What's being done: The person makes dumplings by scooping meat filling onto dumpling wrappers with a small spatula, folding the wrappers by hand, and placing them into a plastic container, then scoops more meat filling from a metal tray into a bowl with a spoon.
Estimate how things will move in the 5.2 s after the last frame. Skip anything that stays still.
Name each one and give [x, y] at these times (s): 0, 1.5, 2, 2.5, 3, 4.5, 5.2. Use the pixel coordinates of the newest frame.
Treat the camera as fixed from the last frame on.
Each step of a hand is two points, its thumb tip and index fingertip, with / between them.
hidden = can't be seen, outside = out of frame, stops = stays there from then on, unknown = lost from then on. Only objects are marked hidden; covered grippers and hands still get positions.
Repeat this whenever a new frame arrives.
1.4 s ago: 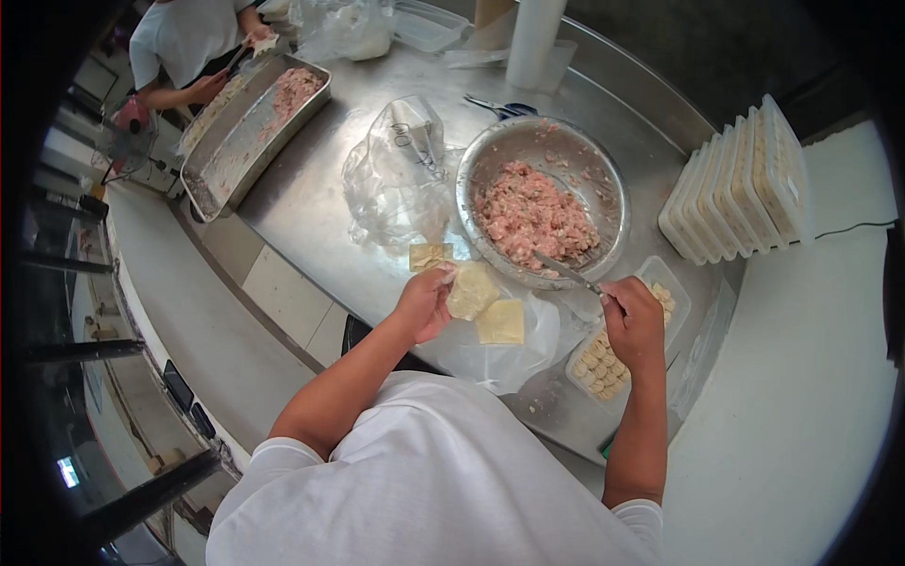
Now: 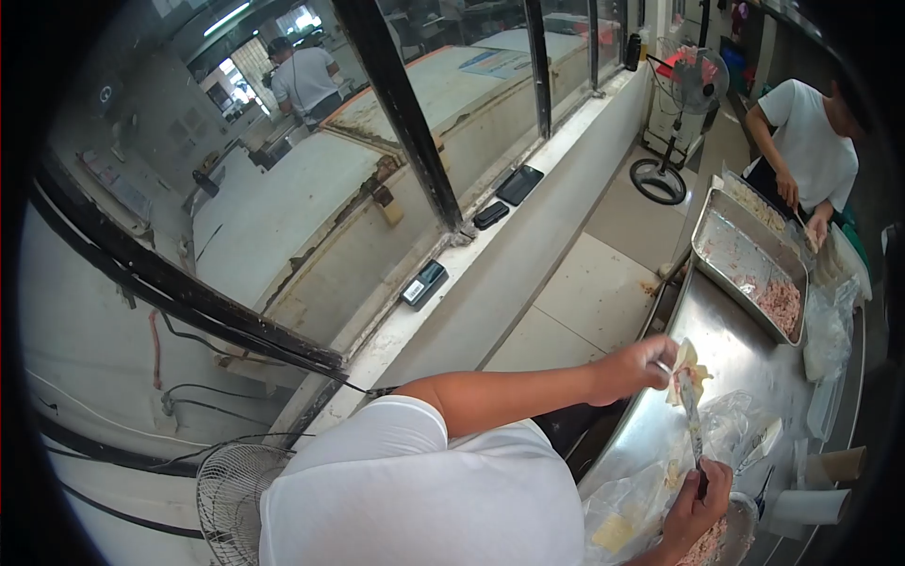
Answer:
small metal spatula: [693, 424] outside outside outside outside [629, 547] [664, 563]
yellow dumpling wrapper: [687, 375] outside outside hidden hidden hidden hidden
yellow dumpling wrapper: [614, 533] [614, 533] [614, 533] [613, 537] [611, 540] [625, 536] [641, 545]
left hand: [673, 371]/[683, 360] outside outside outside [605, 531]/[612, 538] [622, 533]/[625, 533] [637, 547]/[640, 546]
right hand: [695, 475]/[701, 461] outside outside outside outside [610, 553]/[613, 552] [643, 557]/[645, 563]

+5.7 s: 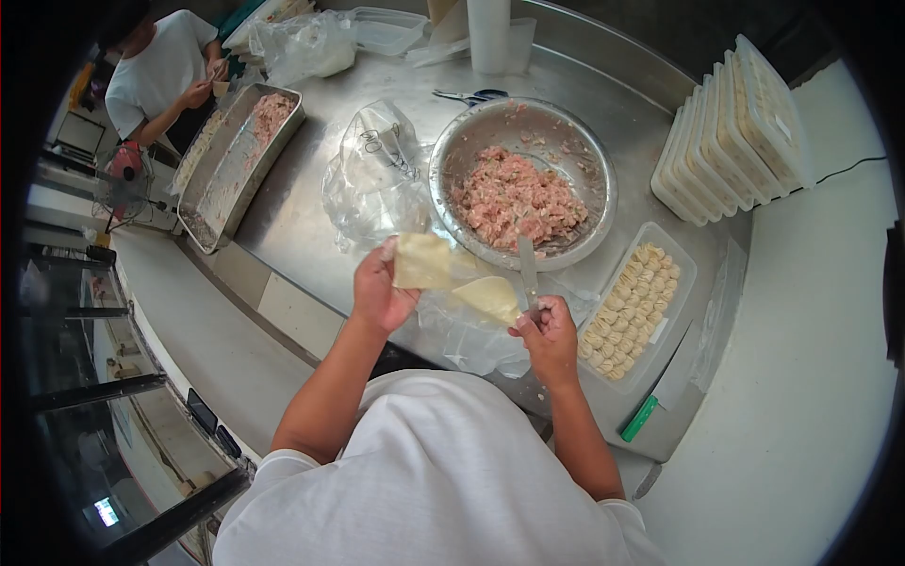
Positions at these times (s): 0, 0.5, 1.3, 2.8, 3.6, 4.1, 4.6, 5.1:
small metal spatula: [529, 276] [501, 288] [525, 275] [671, 314] [672, 323] [674, 329] [500, 313] [524, 342]
yellow dumpling wrapper: [421, 262] [455, 274] [452, 276] [645, 325] [656, 252] hidden hidden hidden
yellow dumpling wrapper: [488, 297] [509, 315] stops
left hand: [394, 241]/[416, 233] [436, 256]/[455, 248] [430, 254]/[453, 249] [633, 319]/[652, 310] [640, 246]/[652, 244] [483, 291]/[484, 280] [436, 271]/[432, 271] [453, 277]/[469, 263]
right hand: [520, 318]/[531, 305] [557, 320]/[546, 304] [576, 302]/[562, 288] [649, 336]/[650, 321] [657, 338]/[661, 335] [661, 346]/[663, 340] [528, 347]/[536, 336] [666, 374]/[681, 367]

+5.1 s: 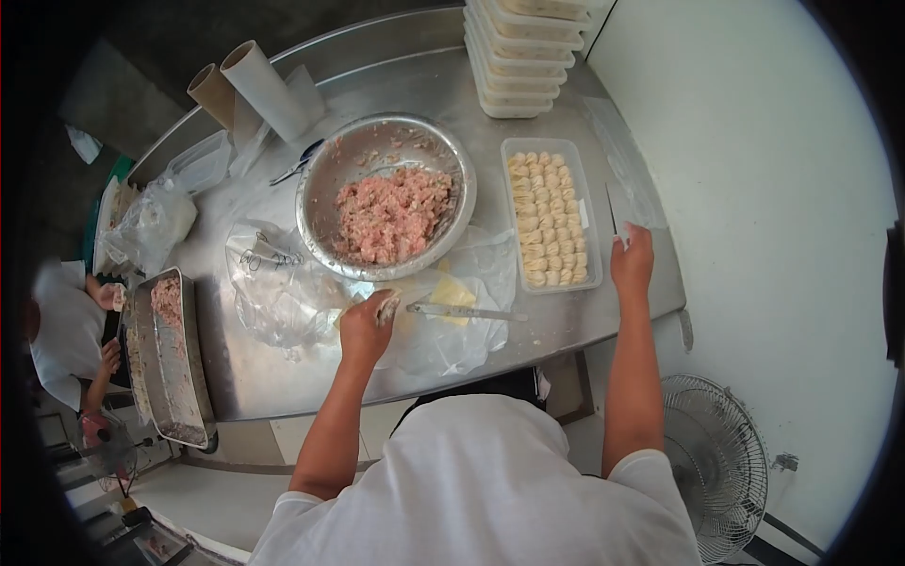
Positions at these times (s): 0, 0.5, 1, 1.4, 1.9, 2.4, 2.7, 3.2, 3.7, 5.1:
clear plastic sheet: [621, 170] [617, 148] [581, 188] [534, 220] [526, 216] [552, 209] [545, 217] [547, 220] [547, 217] [544, 210]
left hand: [387, 312]/[390, 291] [437, 313]/[441, 289] [549, 235]/[568, 213] [562, 200]/[577, 178] [509, 142]/[514, 134] [561, 147]/[564, 133] [567, 190]/[562, 161] [566, 188]/[565, 159] [572, 181]/[568, 159] [288, 209]/[277, 192]
right hand: [617, 239]/[624, 224] [636, 199]/[635, 194] [568, 286]/[562, 278] [564, 303]/[562, 298] [574, 308]/[571, 305] [558, 291]/[564, 274] [547, 300]/[551, 281] [566, 301]/[570, 288] [545, 313]/[547, 283] [460, 319]/[459, 312]

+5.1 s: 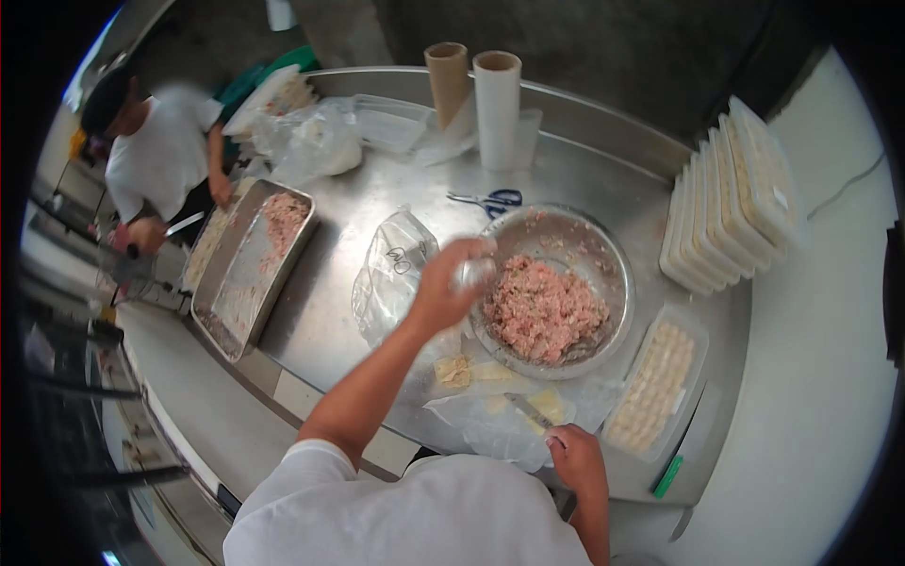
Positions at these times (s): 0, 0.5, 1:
left hand: [487, 267]/[486, 243] [504, 178]/[505, 162] [526, 249]/[529, 227]
right hand: [551, 439]/[554, 433] [567, 483]/[567, 482] [693, 412]/[695, 410]

